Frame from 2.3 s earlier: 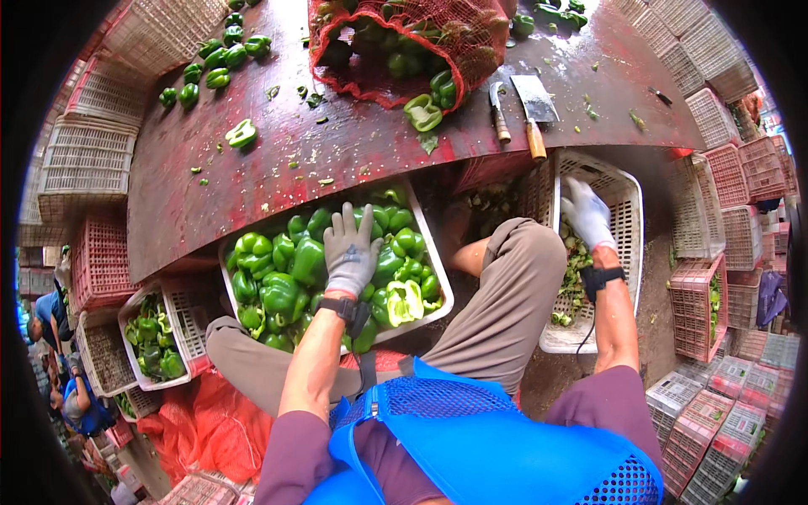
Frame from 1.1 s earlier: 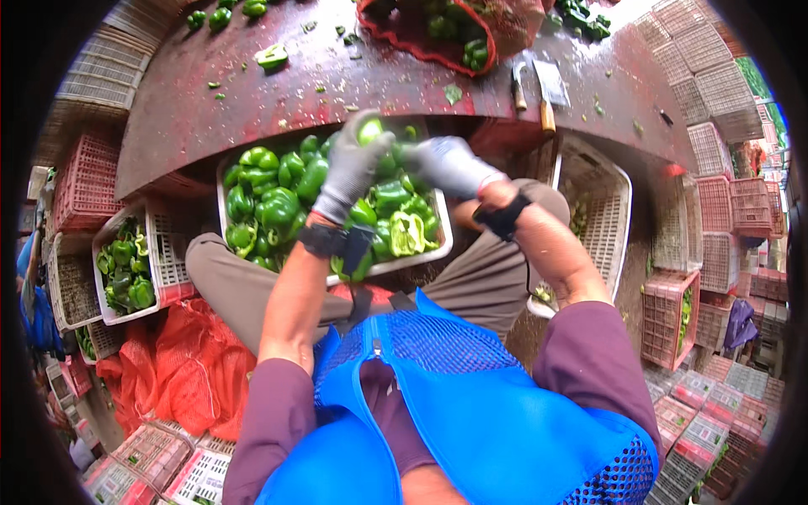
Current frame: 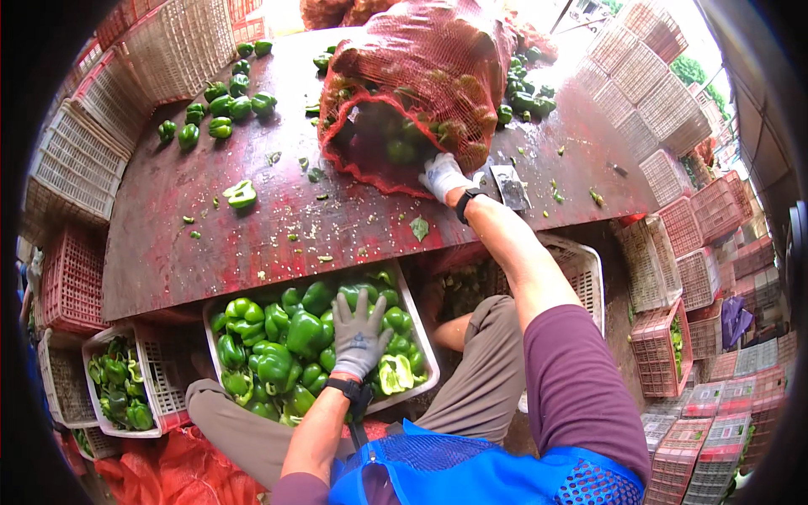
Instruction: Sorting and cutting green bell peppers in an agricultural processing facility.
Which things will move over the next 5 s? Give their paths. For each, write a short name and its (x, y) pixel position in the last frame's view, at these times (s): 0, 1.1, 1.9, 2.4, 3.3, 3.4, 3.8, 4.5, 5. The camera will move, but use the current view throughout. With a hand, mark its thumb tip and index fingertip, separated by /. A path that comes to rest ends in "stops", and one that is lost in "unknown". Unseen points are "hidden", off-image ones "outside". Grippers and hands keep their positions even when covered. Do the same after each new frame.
cleaver with wooden handle: (510, 189) (529, 193) (364, 199) (380, 210) (421, 217) (418, 214) (367, 238) (333, 203) (416, 193)
red mesh sack of peppers: (414, 95) (414, 95) (414, 95) (414, 95) (422, 100) (416, 111) stops
green bell pepper: (429, 167) (372, 185) (335, 200) (308, 203) (287, 200) stops
green bell pepper: hidden hidden hidden hidden (335, 147) (335, 167) (334, 218) (332, 222) (194, 240)
left hand: (389, 328)/(382, 294) (371, 190)/(353, 175) (326, 195)/(315, 199) (296, 185)/(288, 180) (358, 127)/(346, 126) (359, 145)/(348, 143) (336, 202)/(325, 205) (324, 212)/(314, 205) (186, 229)/(185, 228)
right hand: (433, 178)/(429, 174) (514, 209)/(522, 193) (359, 239)/(361, 230) (389, 242)/(389, 220) (442, 219)/(441, 203) (441, 220)/(442, 202) (389, 257)/(390, 231) (356, 233)/(358, 233) (434, 244)/(429, 221)

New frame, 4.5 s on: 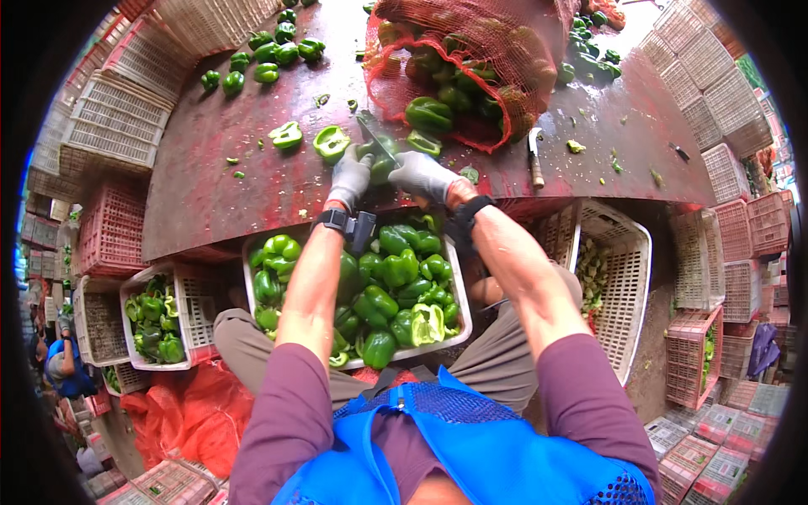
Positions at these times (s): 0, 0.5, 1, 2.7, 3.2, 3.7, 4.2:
cleaver with wooden handle: (379, 141) (475, 145) (524, 135) (380, 175) (525, 154) (559, 131) (554, 137)
red mesh sack of peppers: (465, 63) (465, 63) (465, 63) (465, 63) (465, 63) (495, 38) (486, 46)
green bell pepper: (377, 160) (231, 176) (249, 129) stops
green bell pepper: (429, 115) (429, 115) (429, 115) (360, 171) (299, 141) stops
left hand: (365, 148)/(355, 141) (218, 165)/(219, 165) (417, 113)/(419, 81) (369, 167)/(368, 171) (416, 111)/(393, 102) (482, 45)/(472, 37) (420, 85)/(404, 76)
right hand: (394, 171)/(397, 171) (476, 189)/(473, 164) (514, 175)/(516, 156) (404, 207)/(407, 204) (523, 199)/(526, 178) (549, 158)/(549, 151) (544, 168)/(543, 159)

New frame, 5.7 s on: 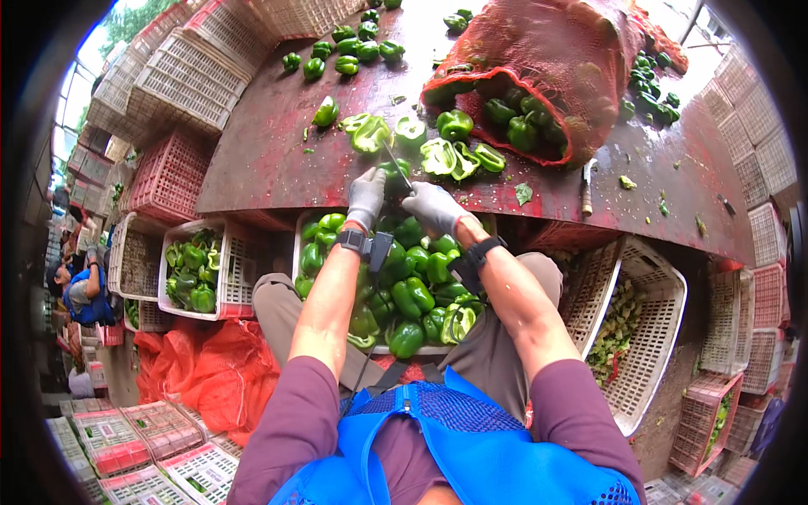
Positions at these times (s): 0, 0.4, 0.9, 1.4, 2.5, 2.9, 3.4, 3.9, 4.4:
cleaver with wooden handle: (398, 170) (470, 138) (555, 128) (447, 147) (511, 125) (552, 132) (522, 134) (422, 182) (403, 165)
red mesh sack of peppers: (537, 76) (537, 76) (537, 76) (537, 76) (537, 76) (563, 73) (551, 85) stops
green bell pepper: (395, 174) (423, 158) hidden hidden hidden hidden hidden hidden hidden
green bell pepper: (454, 124) (454, 124) (467, 110) (388, 159) (398, 138) hidden hidden hidden hidden
green bell pepper: hidden hidden hidden hidden hidden hidden (431, 132) (394, 173) (385, 168)
left hand: (391, 158)/(387, 157) (409, 137)/(396, 128) (508, 116)/(493, 91) (394, 163)/(376, 142) (467, 106)/(458, 88) (506, 71)/(493, 46) (429, 123)/(419, 117) (392, 158)/(380, 171) (374, 156)/(374, 167)
right hand: (415, 196)/(420, 197) (473, 186)/(474, 170) (556, 169)/(558, 153) (449, 187)/(452, 176) (512, 168)/(515, 150) (551, 166)/(554, 151) (521, 180)/(527, 159) (443, 223)/(444, 209) (422, 195)/(425, 191)

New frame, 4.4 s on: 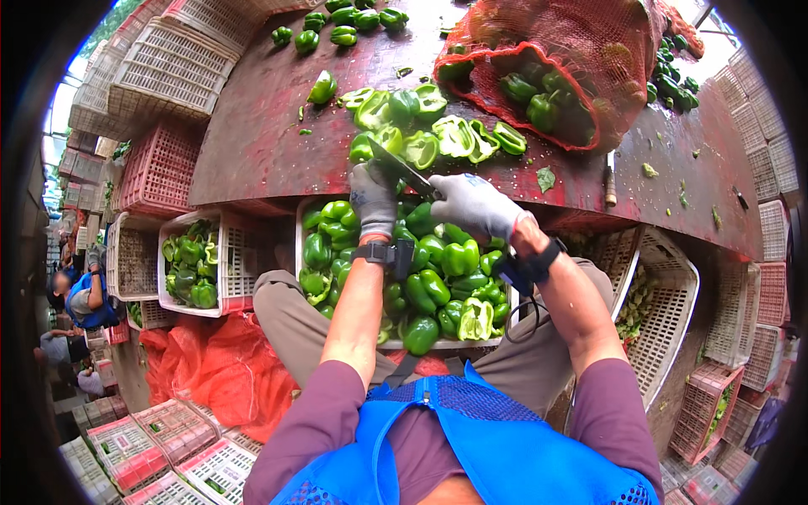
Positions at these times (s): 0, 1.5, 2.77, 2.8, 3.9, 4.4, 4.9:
cleaver with wooden handle: (407, 173) (571, 130) (510, 173) (512, 179) (470, 171) (559, 149) (597, 133)
red mesh sack of peppers: (555, 66) (577, 55) (624, 92) (624, 92) (624, 92) (624, 92) (602, 48)
green bell pepper: (456, 72) (477, 43) (466, 164) (469, 166) (451, 153) hidden hidden
left hand: (369, 159)/(368, 169) (480, 48)/(472, 32) (482, 161)/(446, 148) (482, 163)/(445, 149) (429, 130)/(419, 141) (472, 86)/(452, 78) (545, 46)/(530, 40)
right hand: (432, 209)/(433, 201) (571, 172)/(573, 154) (517, 237)/(522, 206) (516, 241)/(520, 210) (463, 192)/(462, 181) (558, 206)/(560, 173) (596, 170)/(599, 153)

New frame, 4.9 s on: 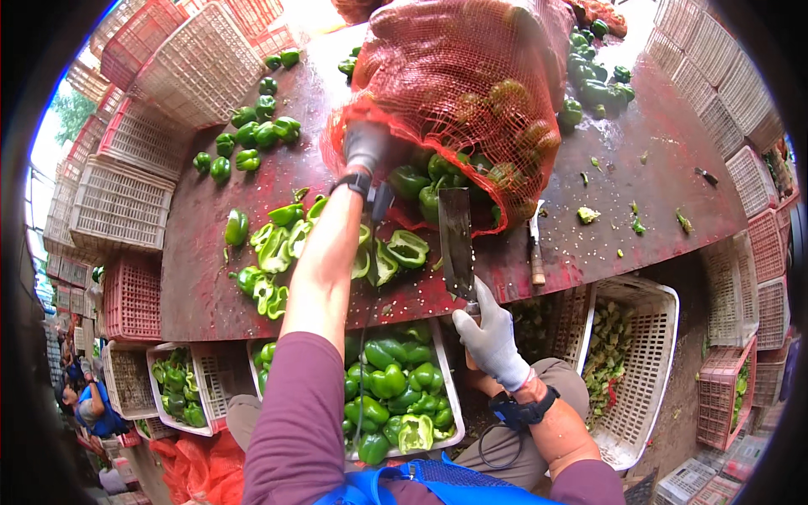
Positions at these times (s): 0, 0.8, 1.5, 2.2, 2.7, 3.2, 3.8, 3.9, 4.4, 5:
cleaver with wooden handle: (457, 252) (368, 402) (346, 449) (293, 406) (322, 416) (437, 398) (518, 291) (528, 295) (465, 400) (421, 387)
red mesh sack of peppers: (457, 107) (440, 141) stops
green bell pepper: hidden (336, 354) (343, 347) (328, 318) (320, 330) (341, 322) stops
green bell pepper: hidden hidden hidden hidden hidden (410, 304) (437, 185) (419, 190) (424, 307) (416, 286)
left hand: (400, 128)/(385, 125) (293, 343)/(320, 336) (324, 354)/(317, 340) (314, 335)/(305, 324) (323, 340)/(311, 309) (319, 338)/(291, 307) (456, 191)/(430, 167) (444, 199)/(418, 185) (418, 326)/(401, 305) (396, 323)/(387, 305)
right hand: (455, 312)/(468, 273) (391, 405)/(397, 361) (372, 446)/(374, 417) (336, 390)/(344, 380) (367, 371)/(362, 370) (428, 387)/(442, 345) (499, 323)/(513, 287) (507, 326)/(518, 293) (462, 398)/(470, 364) (430, 385)/(432, 361)

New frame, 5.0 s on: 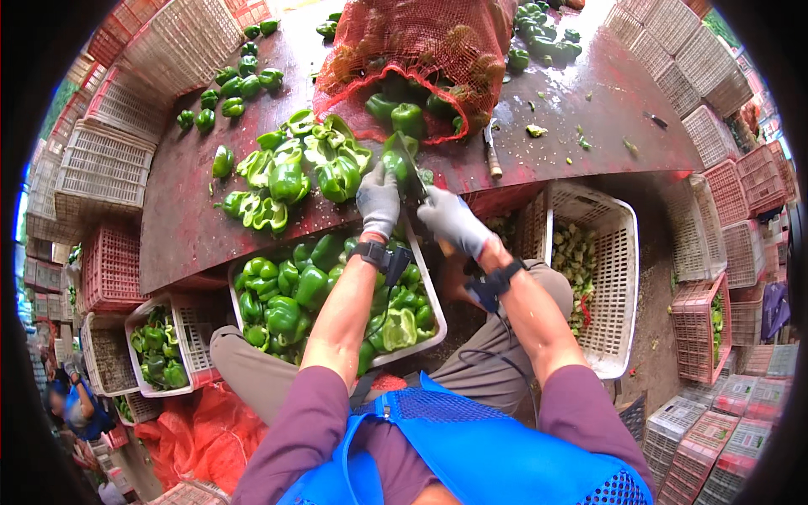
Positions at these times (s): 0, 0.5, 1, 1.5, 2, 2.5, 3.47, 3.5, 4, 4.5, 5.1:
cleaver with wooden handle: (412, 170) (442, 138) (477, 120) (347, 191) (316, 215) (326, 181) (516, 163) stops
green bell pepper: (398, 164) (424, 162) stops
green bell pepper: (408, 120) (408, 120) (408, 95) (315, 211) (295, 211) (310, 215) (281, 313) (284, 313) (299, 343) (310, 335) (326, 314)
left hand: (385, 169)/(377, 160) (397, 126)/(380, 113) (410, 98)/(393, 87) (311, 210)/(292, 203) (298, 212)/(282, 209) (276, 217)/(281, 208) (253, 311)/(270, 297) (254, 313)/(270, 298) (287, 350)/(287, 332) (288, 330)/(295, 321) (324, 319)/(323, 308)
right hand: (416, 206)/(417, 194) (441, 178)/(446, 157) (467, 154)/(467, 141) (374, 247)/(369, 215) (337, 256)/(333, 239) (315, 232)/(315, 209) (313, 289)/(298, 255) (304, 301)/(288, 268) (297, 361)/(297, 346) (293, 317)/(304, 314) (331, 318)/(330, 309)

